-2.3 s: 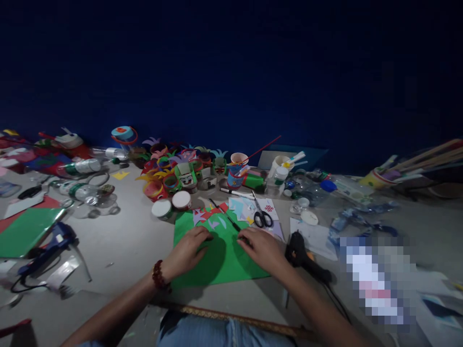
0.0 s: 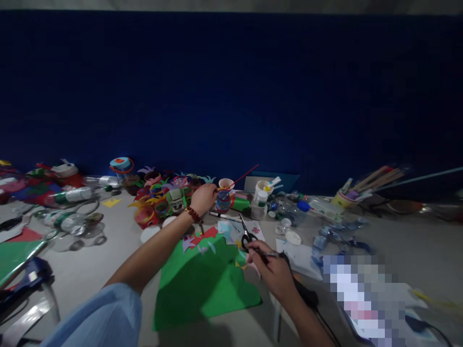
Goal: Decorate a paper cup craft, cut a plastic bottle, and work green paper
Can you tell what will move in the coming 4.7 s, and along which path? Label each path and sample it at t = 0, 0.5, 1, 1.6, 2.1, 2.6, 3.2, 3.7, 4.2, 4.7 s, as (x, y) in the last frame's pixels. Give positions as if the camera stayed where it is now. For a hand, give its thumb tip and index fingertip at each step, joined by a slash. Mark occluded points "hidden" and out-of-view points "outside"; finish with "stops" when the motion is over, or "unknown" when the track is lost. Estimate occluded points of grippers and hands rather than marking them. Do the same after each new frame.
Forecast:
black pen: (265, 254) (263, 258) (237, 268) (229, 272) (227, 272) (226, 270) (226, 268) (225, 269) (226, 268) (229, 267)
left hand: (216, 192)/(217, 192) (215, 189)/(218, 190) (205, 260)/(210, 263) (202, 284)/(208, 278) (207, 312)/(214, 293) (215, 322)/(215, 289) (215, 321)/(216, 288) (215, 320)/(216, 287) stops
right hand: (250, 250)/(246, 249) (249, 249)/(243, 246) (231, 267)/(229, 255) (225, 275)/(219, 269) (225, 274)/(218, 271) (227, 274)/(219, 270) stops

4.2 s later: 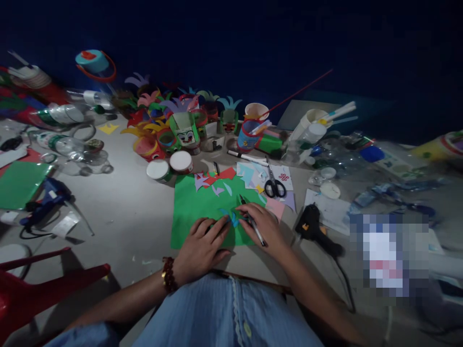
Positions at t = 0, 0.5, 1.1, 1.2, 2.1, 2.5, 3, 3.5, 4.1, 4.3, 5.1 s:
black pen: (252, 224) (254, 223) (257, 221) (263, 218) (265, 217) (259, 219) (260, 220) (260, 222) (273, 226) (274, 237) (242, 230)
blue paper leaf cutout: (231, 217) (231, 216) (232, 217) (233, 218) (233, 218) (233, 218) (230, 217) (229, 217) (233, 221) (228, 221) (221, 216)
left hand: (228, 251)/(230, 227) (228, 249)/(231, 227) (229, 250)/(231, 227) (229, 250)/(231, 227) (229, 251)/(231, 228) (229, 251)/(231, 228) (230, 253)/(230, 228) (230, 254)/(230, 229) (220, 234)/(232, 221) (209, 215)/(229, 209) (216, 206)/(229, 211)
right hand: (244, 219)/(236, 212) (246, 220)/(237, 212) (246, 217)/(240, 209) (249, 215)/(244, 206) (251, 216)/(244, 207) (248, 219)/(240, 209) (248, 216)/(239, 206) (241, 214)/(232, 207) (256, 215)/(257, 212) (252, 228)/(252, 229) (228, 222)/(228, 224)

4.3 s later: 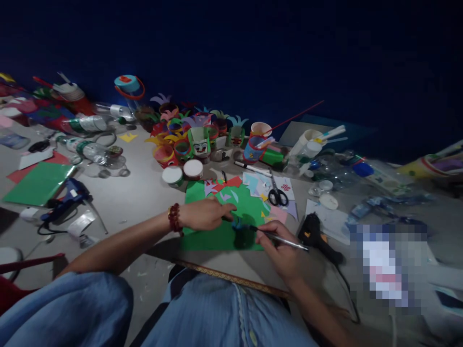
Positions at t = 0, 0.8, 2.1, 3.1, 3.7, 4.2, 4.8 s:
black pen: (279, 239) (250, 233) (246, 230) (245, 232) (247, 233) stops
blue paper leaf cutout: (237, 224) (230, 219) (228, 217) (229, 218) (229, 220) stops
left hand: (219, 218)/(237, 213) (225, 210)/(237, 215) (226, 205)/(235, 210) stops
right hand: (259, 230)/(259, 231) (236, 225)/(236, 227) (234, 222)/(233, 222) (235, 224)/(233, 227) (237, 225)/(235, 229) (238, 225)/(236, 230) (240, 228)/(238, 233)

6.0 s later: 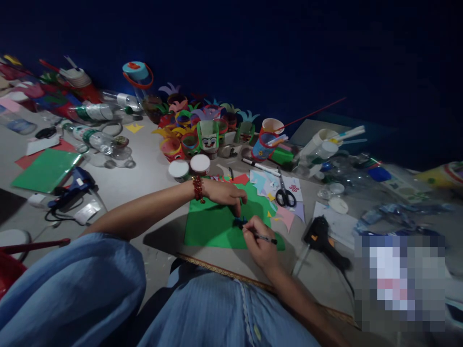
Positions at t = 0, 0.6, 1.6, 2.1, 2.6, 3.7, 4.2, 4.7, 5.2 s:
black pen: (259, 236) (261, 234) (296, 222) (299, 228) (308, 232) (266, 203) (245, 205) (258, 193) (258, 189)
blue paper leaf cutout: (238, 222) (239, 222) (243, 220) (244, 222) (277, 134) hidden hidden hidden hidden
left hand: (236, 204)/(244, 209) (236, 204)/(244, 209) (240, 230)/(248, 215) (242, 225)/(246, 222) (279, 119)/(276, 121) (237, 228)/(242, 215) (236, 224)/(241, 210) (234, 215)/(235, 209) (229, 175)/(236, 176)
right hand: (247, 229)/(246, 235) (248, 229)/(248, 235) (287, 214)/(280, 210) (292, 223)/(285, 216) (311, 228)/(294, 220) (278, 210)/(260, 199) (256, 231)/(250, 216) (268, 210)/(267, 210) (270, 204)/(269, 204)

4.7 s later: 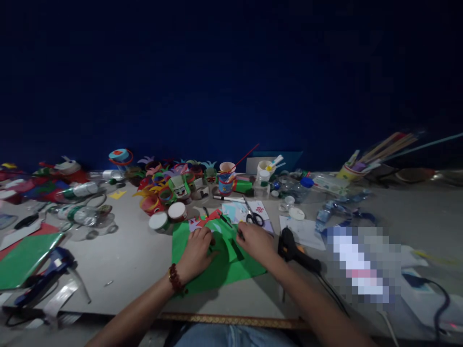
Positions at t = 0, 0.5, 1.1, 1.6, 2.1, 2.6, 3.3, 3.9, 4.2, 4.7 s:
black pen: (228, 223) (226, 219) (229, 223) (229, 226) (229, 227) (208, 207) (205, 210) stops
small green paper piece: (226, 243) (226, 243) (226, 243) (226, 243) (226, 243) (226, 243) (219, 246) (226, 236) (221, 231) (222, 226)
black pen cap: (206, 211) (204, 209) (214, 212) (216, 218) (217, 225) (200, 207) (198, 210) stops
left hand: (214, 251)/(213, 244) (202, 214)/(208, 213) (212, 214)/(215, 212) (214, 219)/(219, 218) (213, 226)/(218, 225) (204, 207)/(206, 207) (212, 260)/(216, 244) (225, 233)/(223, 228) (222, 230)/(220, 225) (220, 226)/(218, 220)
right hand: (240, 235)/(240, 236) (240, 229)/(240, 229) (245, 236)/(244, 238) (245, 237)/(244, 238) (241, 229)/(243, 235) (241, 223)/(240, 212) (233, 247)/(226, 243) (253, 214)/(254, 215) (256, 219)/(258, 221) unknown

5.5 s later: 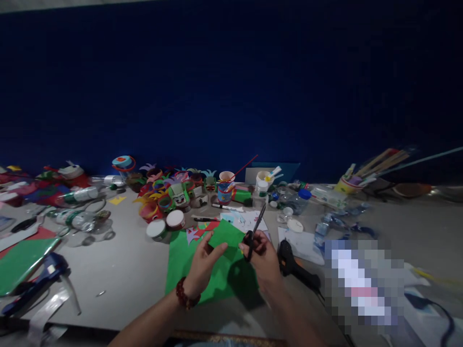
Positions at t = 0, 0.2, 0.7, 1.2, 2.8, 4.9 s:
black-handled scissors: (252, 236) (249, 237) (243, 248) (236, 261) (237, 264) (238, 271)

